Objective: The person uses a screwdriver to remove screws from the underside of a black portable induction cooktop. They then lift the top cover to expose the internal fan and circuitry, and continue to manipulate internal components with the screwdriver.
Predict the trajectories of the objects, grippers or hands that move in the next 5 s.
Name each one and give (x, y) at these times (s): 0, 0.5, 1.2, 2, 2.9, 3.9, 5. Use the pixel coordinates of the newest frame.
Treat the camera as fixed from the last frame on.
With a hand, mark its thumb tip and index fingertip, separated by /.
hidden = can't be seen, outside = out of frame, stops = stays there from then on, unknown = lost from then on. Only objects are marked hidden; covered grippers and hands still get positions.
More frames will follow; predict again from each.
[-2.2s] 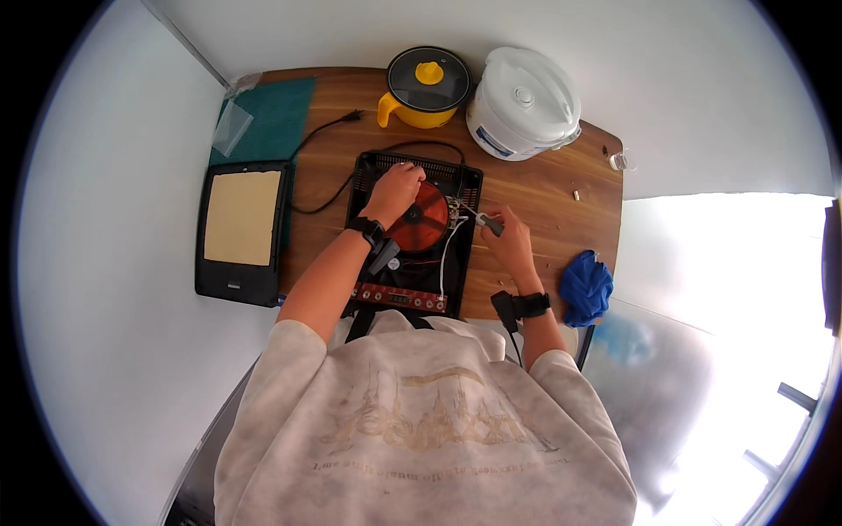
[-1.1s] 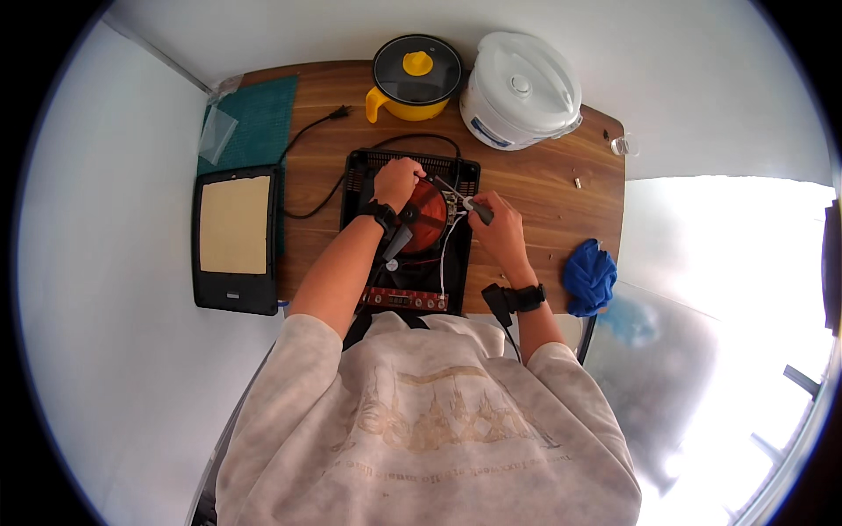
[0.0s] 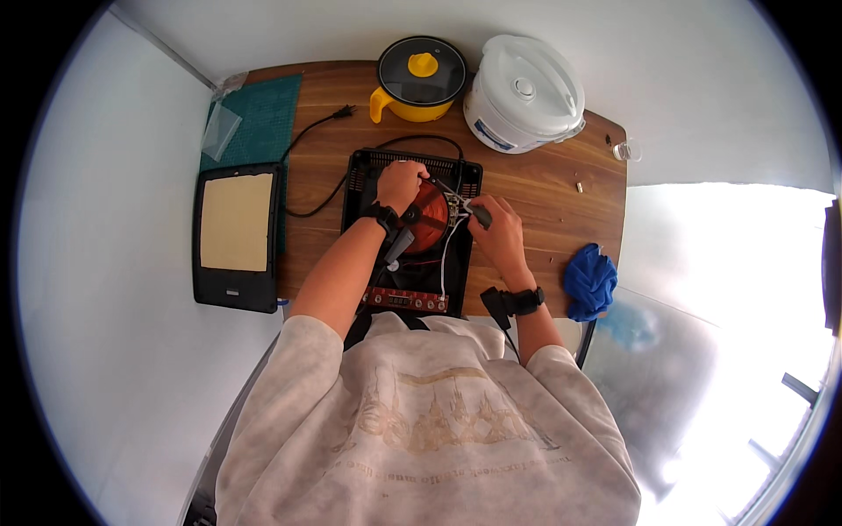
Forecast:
screwdriver with grey and white handle: (468, 205) (470, 205) (462, 199) (457, 176) hidden (498, 219) (475, 239)
left hand: (417, 178)/(425, 175) (419, 180)/(428, 176) (414, 181)/(432, 175) (417, 183)/(437, 176) (421, 184)/(438, 178) (409, 175)/(415, 164) (374, 226)/(371, 222)
right hand: (475, 217)/(474, 203) (477, 217)/(476, 203) (468, 209)/(466, 198) (456, 175)/(469, 172) (447, 181)/(440, 176) (503, 225)/(506, 217) (482, 247)/(485, 239)

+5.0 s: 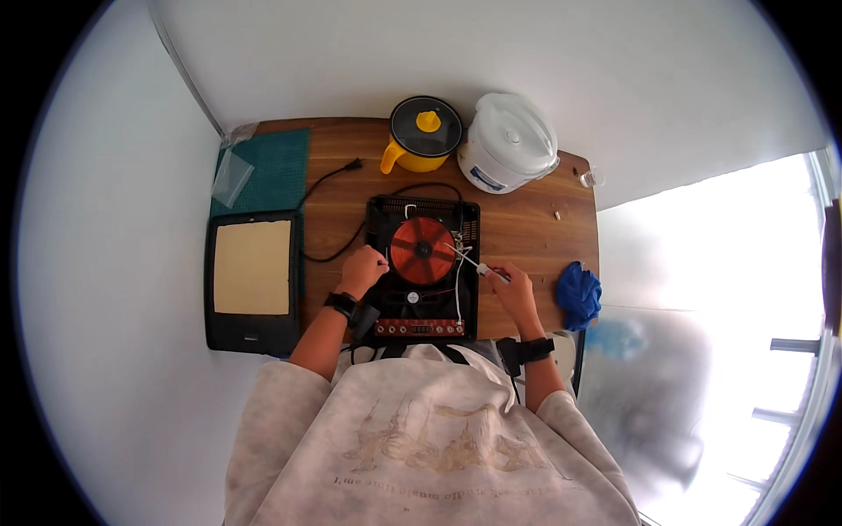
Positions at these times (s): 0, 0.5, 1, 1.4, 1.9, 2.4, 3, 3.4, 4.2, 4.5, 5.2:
screwdriver with grey and white handle: (482, 268) (477, 255) (477, 237) (476, 237) (474, 236) (469, 232) (465, 221) (463, 222) (458, 215) hidden hidden
right hand: (489, 273)/(490, 267) (483, 261)/(484, 256) (482, 242)/(486, 237) (481, 242)/(484, 233) (481, 244)/(481, 231) (473, 240)/(469, 228) (461, 218)/(466, 218) (460, 221)/(465, 217) (459, 218)/(463, 212) (460, 214)/(460, 210) (468, 214)/(461, 207)

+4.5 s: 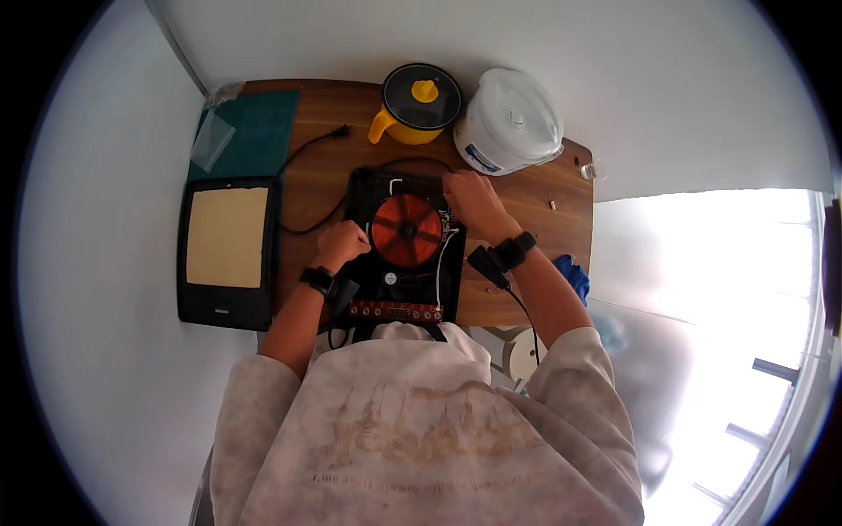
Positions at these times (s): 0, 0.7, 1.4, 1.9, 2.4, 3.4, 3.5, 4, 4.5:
screwdriver with grey and white handle: hidden hidden (471, 229) (464, 219) (459, 217) (446, 202) (448, 200) (447, 200) (437, 192)
left hand: (365, 249)/(364, 246) (367, 248)/(365, 245) (422, 208)/(422, 196) stops
right hand: (450, 194)/(450, 190) (459, 195)/(452, 186) (475, 235)/(477, 222) (471, 232)/(468, 215) (465, 230)/(462, 213) (442, 202)/(446, 192) (444, 198)/(448, 191) (448, 199)/(456, 195) (437, 193)/(441, 185)

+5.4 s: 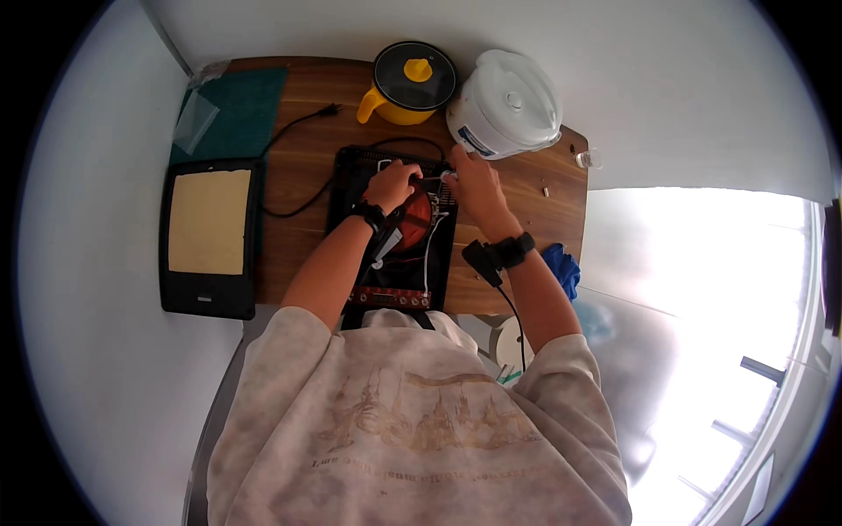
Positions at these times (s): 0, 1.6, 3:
right hand: (446, 177)/(456, 162) (462, 170)/(470, 172) (447, 168)/(457, 157)

